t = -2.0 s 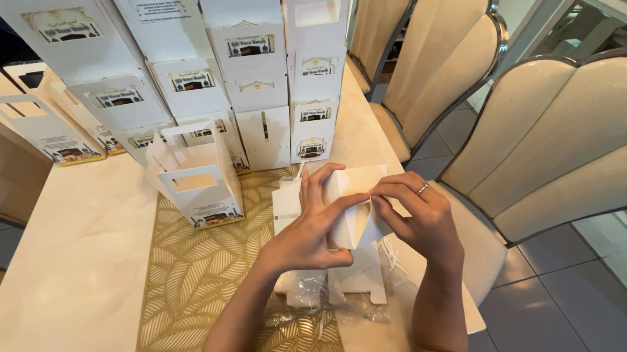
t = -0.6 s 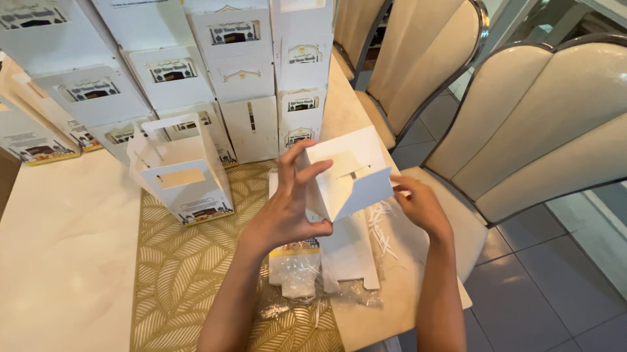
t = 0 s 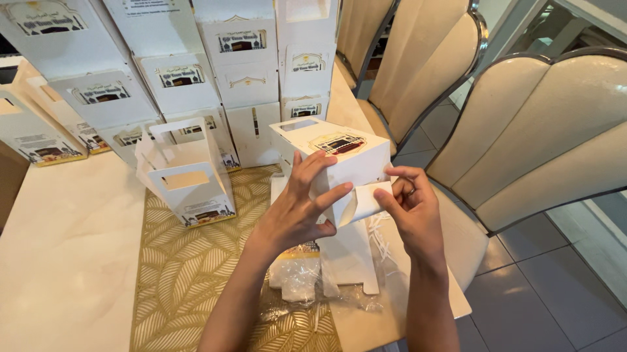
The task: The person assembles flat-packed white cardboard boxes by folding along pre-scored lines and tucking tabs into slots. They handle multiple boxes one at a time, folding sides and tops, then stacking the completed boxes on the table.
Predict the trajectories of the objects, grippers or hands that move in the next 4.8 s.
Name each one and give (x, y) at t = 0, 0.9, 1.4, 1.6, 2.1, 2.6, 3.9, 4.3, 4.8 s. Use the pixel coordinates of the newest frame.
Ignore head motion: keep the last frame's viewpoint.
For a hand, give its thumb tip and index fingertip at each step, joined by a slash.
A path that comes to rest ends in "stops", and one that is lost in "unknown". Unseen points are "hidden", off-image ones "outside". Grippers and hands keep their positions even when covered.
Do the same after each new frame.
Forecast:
white cardboard gift box with handle cutouts: (333, 164) (332, 162) (345, 176) (346, 182) (334, 203) (288, 208) (244, 223) (238, 86) (185, 105)
left hand: (331, 222)/(348, 188) (333, 224)/(354, 197) (337, 232)/(338, 187) (341, 236)/(328, 172) (264, 153)/(308, 149) (218, 232)/(233, 220) (203, 283)/(193, 269) (121, 186)/(115, 171) (130, 184)/(118, 168)
right hand: (380, 193)/(387, 177) (367, 186)/(384, 187) (383, 204)/(411, 167) (360, 242)/(380, 189) (361, 235)/(390, 158) (292, 254)/(287, 186) (267, 261)/(256, 223) (236, 147)/(236, 108) (202, 161)/(193, 122)

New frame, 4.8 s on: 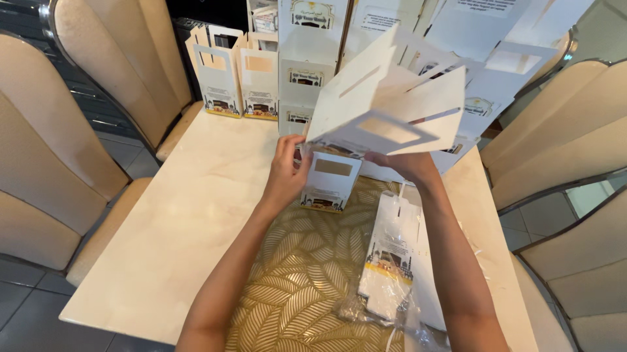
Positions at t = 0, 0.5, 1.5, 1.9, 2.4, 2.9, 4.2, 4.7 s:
white cardboard gift box with handle cutouts: (377, 110) (352, 122) (347, 128) (349, 128) (349, 133) (332, 126) (341, 125) (341, 125)
white cardboard gift box with handle cutouts: (427, 269) (427, 269) (427, 269) (427, 269) (427, 269) (427, 269) (427, 269) (563, 266)
left hand: (310, 154)/(306, 138) (305, 152)/(309, 138) (306, 159)/(310, 141) (318, 156)/(314, 135) (330, 187)/(308, 144) (315, 179)/(292, 141) (432, 242)/(423, 217) (443, 228)/(431, 221)
right hand: (367, 158)/(374, 125) (354, 168)/(364, 118) (354, 155)/(377, 99) (355, 157)/(378, 102) (341, 192)/(356, 152) (330, 185)/(348, 147) (460, 235)/(477, 225) (477, 222)/(483, 218)

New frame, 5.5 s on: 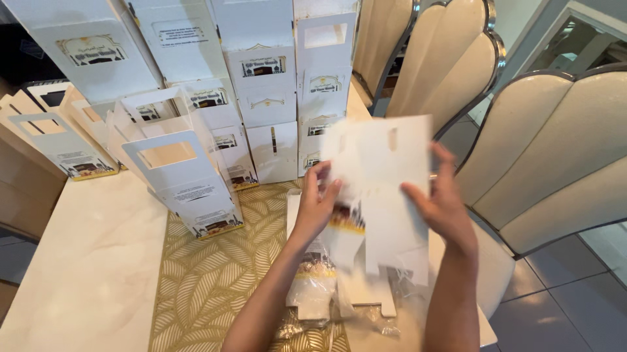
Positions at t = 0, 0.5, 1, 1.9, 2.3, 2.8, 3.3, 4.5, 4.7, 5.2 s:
white cardboard gift box with handle cutouts: (377, 191) (374, 178) (323, 187) (320, 196) (320, 199) (328, 175) (336, 186) (331, 191) (326, 190) (315, 172)
left hand: (340, 181)/(330, 165) (355, 201)/(349, 169) (328, 183)/(336, 186) (312, 179)/(318, 183) (310, 182)/(342, 176) (311, 178)/(318, 160) (335, 197)/(339, 170) (322, 205)/(302, 165) (341, 229)/(308, 172) (322, 210)/(324, 171)
right hand: (403, 185)/(429, 143) (412, 172)/(417, 161) (387, 175)/(383, 167) (365, 187)/(365, 191) (373, 178)/(370, 178) (396, 175)/(396, 162) (369, 189)/(374, 170) (368, 240)/(363, 237) (377, 239)/(376, 234) (394, 226)/(430, 142)

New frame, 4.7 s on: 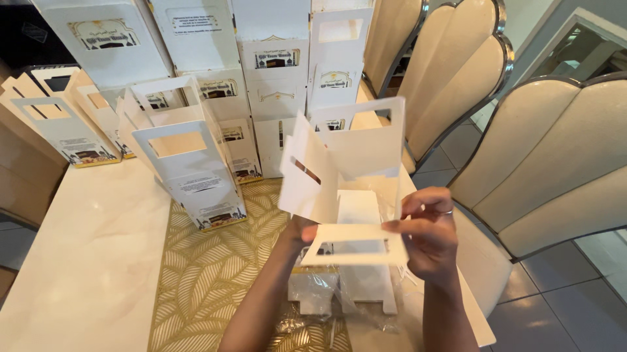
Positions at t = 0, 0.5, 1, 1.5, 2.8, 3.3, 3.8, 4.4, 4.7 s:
white cardboard gift box with handle cutouts: (348, 181) (335, 161) (327, 173) (362, 192) (353, 196) (360, 193) (354, 187) (354, 183) (347, 203)
left hand: (350, 223)/(319, 165) (332, 203)/(334, 165) (294, 156)/(325, 152) (331, 169)/(271, 141) (359, 242)/(330, 161) (371, 241)/(319, 151) (372, 233)/(316, 154) (353, 222)/(305, 141) (347, 248)/(343, 173)
right hand: (387, 234)/(387, 228) (406, 221)/(444, 138) (377, 244)/(376, 189) (429, 189)/(426, 173) (414, 238)/(416, 236) (388, 204)/(391, 200) (373, 221)/(377, 214) (381, 218)/(382, 205) (356, 256)/(354, 211)

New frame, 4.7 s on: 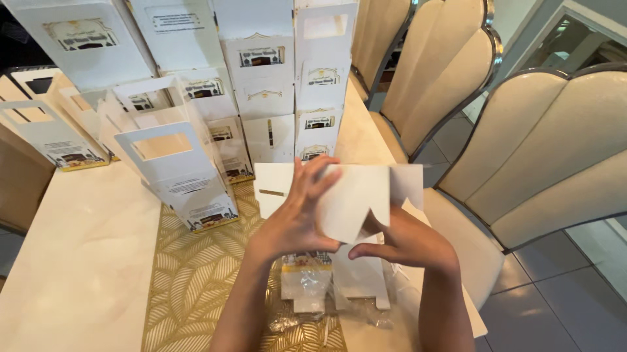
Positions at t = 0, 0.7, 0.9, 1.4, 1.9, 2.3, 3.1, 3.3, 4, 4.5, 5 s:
white cardboard gift box with handle cutouts: (343, 200) (350, 219) (349, 214) (357, 232) (369, 218) (350, 178) (357, 183) (353, 179) (342, 184) (350, 182) (352, 182)
left hand: (342, 246)/(338, 171) (304, 232)/(313, 148) (300, 217)/(313, 148) (314, 182)/(319, 155) (343, 241)/(344, 170) (344, 228)/(334, 171) (354, 235)/(346, 177) (345, 232)/(331, 173) (349, 235)/(351, 176) (348, 240)/(370, 195) (349, 242)/(371, 200)
right hand: (351, 254)/(350, 209) (408, 206)/(408, 172) (410, 206)/(419, 170) (425, 197)/(437, 195) (423, 187)/(438, 184) (371, 197)/(372, 187) (363, 211)/(368, 216) (376, 197)/(386, 198) (390, 192)/(386, 179) (396, 198)/(395, 183) (398, 190)/(393, 180)

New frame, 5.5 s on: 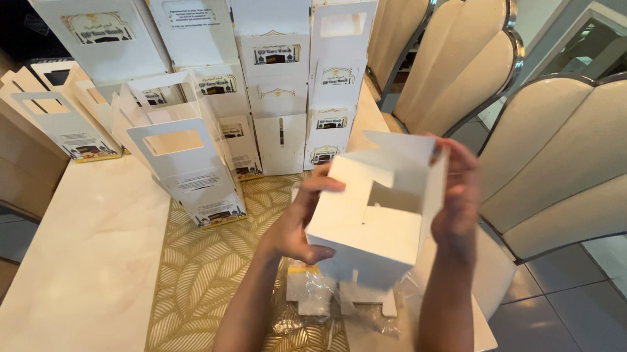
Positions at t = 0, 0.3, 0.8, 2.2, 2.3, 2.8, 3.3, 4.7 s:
white cardboard gift box with handle cutouts: (372, 217) (369, 215) (346, 220) (360, 209) (360, 209) (360, 209) (362, 209) (347, 169)
left hand: (330, 256)/(338, 186) (325, 178)/(324, 153) (315, 188)/(346, 155) (340, 262)/(364, 205) (334, 260)/(363, 208) (339, 263)/(370, 213) (343, 261)/(372, 208) (351, 224)/(379, 204)
right hand: (455, 193)/(447, 149) (417, 182)/(427, 141) (405, 193)/(403, 187) (392, 214)/(394, 196) (393, 214)/(394, 202) (385, 216)/(390, 208) (390, 210)/(407, 201) (393, 211)/(392, 202)

